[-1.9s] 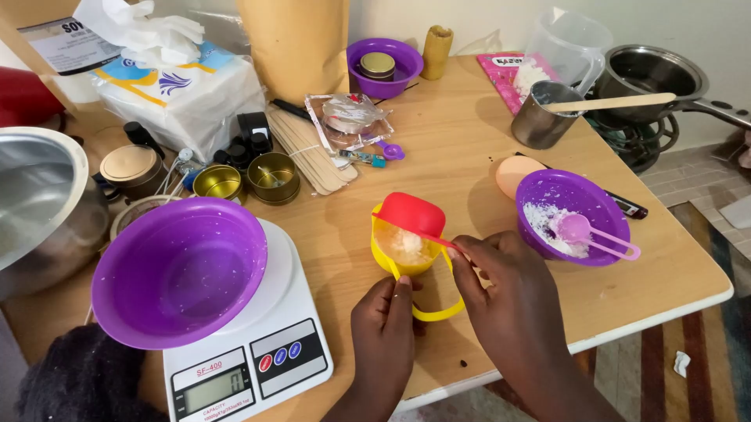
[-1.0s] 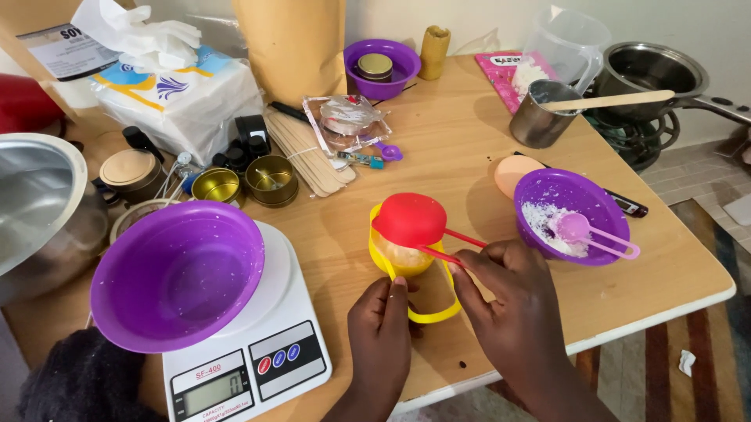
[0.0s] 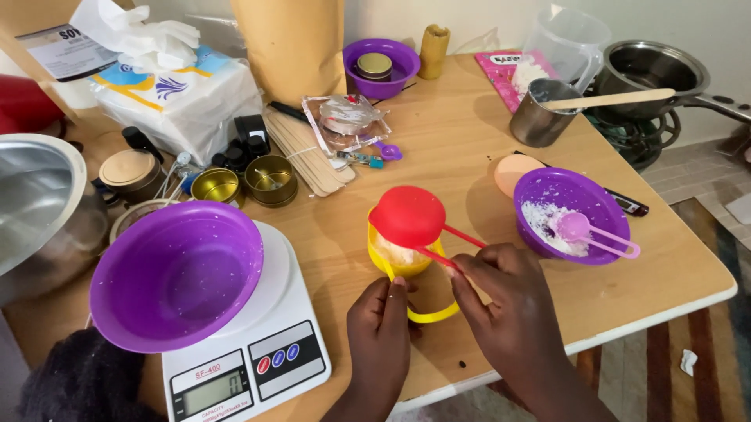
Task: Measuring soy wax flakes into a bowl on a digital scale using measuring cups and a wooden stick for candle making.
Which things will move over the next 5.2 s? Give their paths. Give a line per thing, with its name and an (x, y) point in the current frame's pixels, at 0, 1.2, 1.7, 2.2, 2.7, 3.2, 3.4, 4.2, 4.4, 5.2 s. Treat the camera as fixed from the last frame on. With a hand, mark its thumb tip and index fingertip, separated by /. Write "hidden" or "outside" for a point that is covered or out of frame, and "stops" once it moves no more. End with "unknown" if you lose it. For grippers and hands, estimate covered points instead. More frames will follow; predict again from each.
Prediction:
red measuring cup: (410, 217) (407, 218) (402, 217) (409, 216) (451, 179) (444, 187) (443, 188) (429, 186) (423, 170) (369, 143)
yellow measuring cup: (399, 253) (397, 255) (397, 255) (397, 258) (402, 235) (401, 237) (401, 238) (408, 245) stops
wide wooden craft stick: (609, 98) (609, 98) (609, 98) (609, 98) (609, 98) (609, 98) (609, 98) (609, 98) (609, 98) (621, 57)
left hand: (397, 279)/(417, 298) (396, 279)/(416, 295) (396, 277)/(415, 295) (398, 278)/(416, 295) (398, 279)/(416, 295) (398, 282)/(418, 295) (397, 281)/(418, 292) (438, 260)/(443, 248) (401, 202)/(421, 207) (395, 199)/(373, 226)
right hand: (453, 275)/(449, 261) (448, 277)/(444, 263) (449, 270)/(446, 258) (451, 279)/(446, 268) (505, 242)/(488, 246) (509, 242)/(484, 241) (507, 243)/(482, 242) (461, 273)/(446, 283) (564, 173)/(555, 176) (640, 40)/(636, 39)

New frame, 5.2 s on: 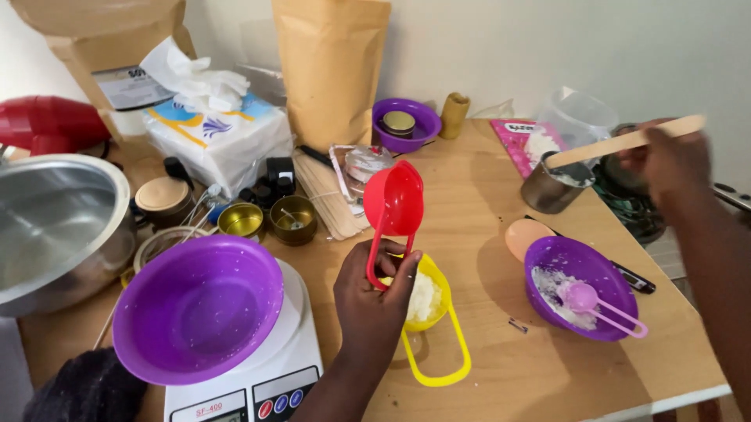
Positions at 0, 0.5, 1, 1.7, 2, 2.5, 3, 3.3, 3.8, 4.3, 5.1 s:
red measuring cup: (394, 202) (358, 189) (397, 209) (406, 232) (409, 237) (408, 247) (415, 240) (397, 235) (408, 239) (411, 242) (412, 258)
wide wooden craft stick: (627, 141) (629, 163) (612, 167) (492, 203) (494, 242) (475, 282) (467, 270) (482, 230) (489, 279) (496, 262) (518, 273)
left hand: (413, 255)/(390, 279) (379, 251)/(373, 283) (382, 265)/(368, 286) (385, 255)/(380, 277) (363, 241)/(379, 266) (341, 240)/(372, 270) (399, 242)/(395, 223) (358, 235)/(362, 206) (373, 239)/(377, 209) (379, 241)/(384, 212) (399, 248)/(403, 230)
right hand: (644, 129)/(641, 128) (679, 171)/(682, 158) (689, 189)/(680, 198) (536, 190)/(519, 192) (511, 195)/(486, 197) (440, 228)/(427, 237) (448, 226)/(451, 234) (509, 211)/(494, 187) (473, 272)/(481, 268) (485, 257)/(467, 251) (494, 262)/(486, 256)

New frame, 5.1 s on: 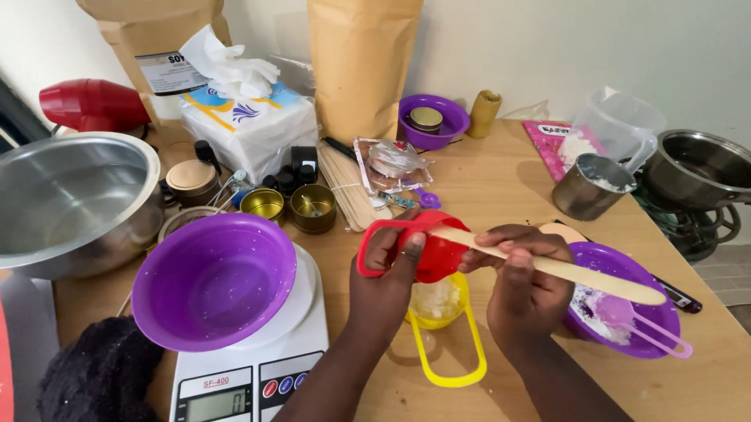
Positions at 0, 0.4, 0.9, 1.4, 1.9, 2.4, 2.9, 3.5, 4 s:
red measuring cup: (432, 246) (436, 251) (442, 249) (438, 248) (446, 247) stops
wide wooden craft stick: (547, 266) (554, 282) (549, 282) (552, 279) (539, 285) (540, 295) (580, 259) (559, 248) (538, 293)
left hand: (419, 234)/(424, 217) (417, 236)/(426, 224) (417, 236)/(425, 221) (415, 236)/(422, 221) (421, 240)/(425, 214) (419, 238)/(421, 210) (436, 248)/(434, 213) (433, 247)/(430, 213) (419, 235)/(423, 215)
right hand: (520, 252)/(512, 247) (525, 271)/(519, 264) (518, 265)/(512, 262) (518, 260)/(513, 262) (505, 274)/(501, 279) (500, 288)/(496, 283) (549, 249)/(533, 255) (540, 239)/(521, 244) (498, 302)/(488, 280)

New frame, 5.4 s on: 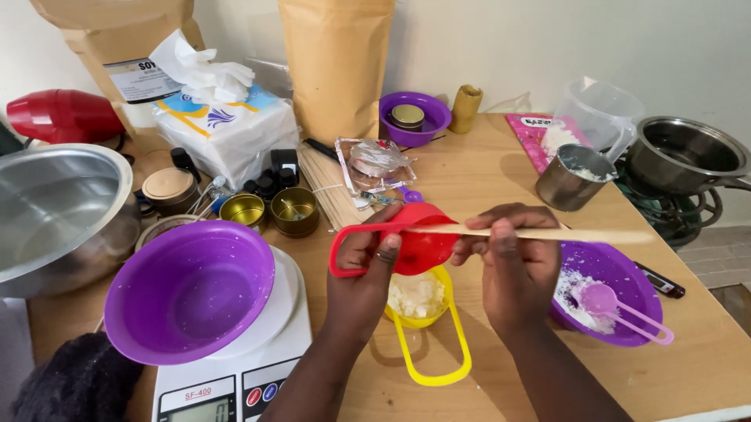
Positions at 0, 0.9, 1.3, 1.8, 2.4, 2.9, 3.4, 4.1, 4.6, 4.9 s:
wide wooden craft stick: (528, 232) (514, 237) (525, 248) (548, 243) (522, 243) (530, 243) (553, 228) (525, 247) (508, 259) (541, 244)
left hand: (395, 236)/(395, 204) (403, 241)/(399, 206) (392, 238)/(385, 203) (395, 239)/(388, 207) (392, 238)/(390, 207) (397, 241)/(395, 207) (398, 239)/(390, 205) (381, 230)/(379, 204) (389, 232)/(386, 205) (408, 240)/(398, 207)
right hand: (505, 224)/(504, 225) (475, 241)/(475, 240) (506, 228)/(511, 238) (515, 229)/(510, 239) (489, 237)/(484, 238) (499, 242)/(488, 237) (537, 215)/(529, 222) (499, 233)/(501, 244) (474, 251)/(480, 258) (517, 218)/(512, 221)

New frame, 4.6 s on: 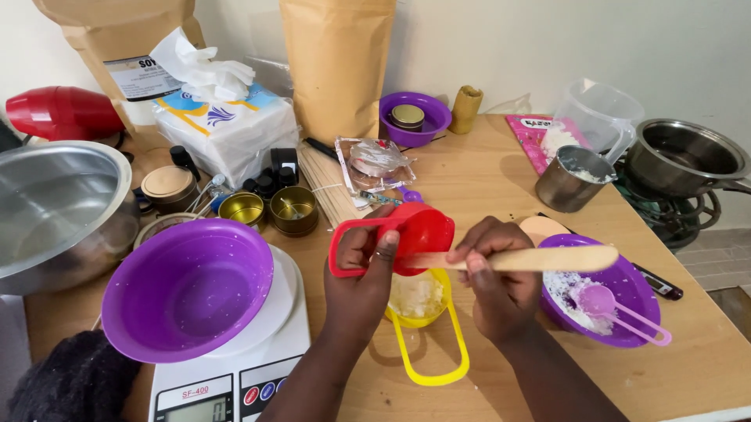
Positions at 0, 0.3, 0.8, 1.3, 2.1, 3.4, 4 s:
red measuring cup: (419, 237) (418, 234) (351, 223) (367, 235) (377, 243) stops
yellow measuring cup: (415, 297) (415, 297) (415, 297) (415, 297) (399, 298) (405, 297) (406, 296)
wide wooden craft stick: (508, 260) (541, 246) (490, 228) (480, 214) (472, 220) (490, 214) (493, 215)
left hand: (389, 233)/(386, 206) (408, 241)/(398, 208) (338, 226)/(319, 220) (354, 233)/(337, 235) (381, 307)/(369, 273) (379, 307)/(382, 276) (380, 304)/(380, 275)
right hand: (474, 252)/(480, 260) (517, 219)/(512, 223) (498, 202)/(484, 203) (483, 200)/(473, 198) (478, 196)/(464, 205) (493, 192)/(482, 200) (496, 193)/(483, 200)

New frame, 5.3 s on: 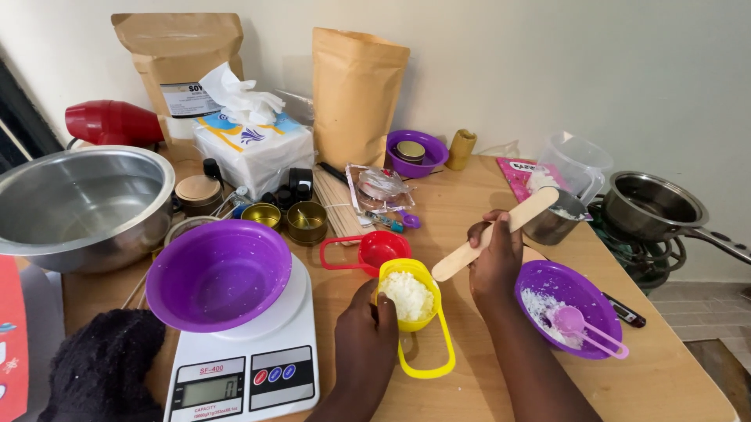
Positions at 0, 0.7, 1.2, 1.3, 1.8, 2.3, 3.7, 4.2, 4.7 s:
yellow measuring cup: (406, 294) (406, 294) (406, 294) (404, 292) (408, 297) (406, 297) (471, 259) (468, 243) (478, 228)
wide wooden craft stick: (495, 233) (476, 235) (481, 236) (475, 232) (522, 268) (558, 335) (557, 342) (530, 303) (521, 265)
left hand: (382, 298)/(384, 281) (383, 296)/(380, 281) (380, 300)/(391, 300) (379, 300)/(391, 297) (370, 299)/(362, 287) (410, 324)/(394, 366) (460, 290)/(469, 281) (454, 269)/(463, 263) (471, 254)/(473, 248)
right hand: (506, 214)/(489, 219) (482, 216)/(466, 222) (489, 216)/(480, 219) (481, 216)/(474, 218) (502, 261)/(504, 265) (556, 328)/(537, 320) (552, 336)/(551, 324) (518, 302)/(523, 287) (508, 266)/(517, 251)

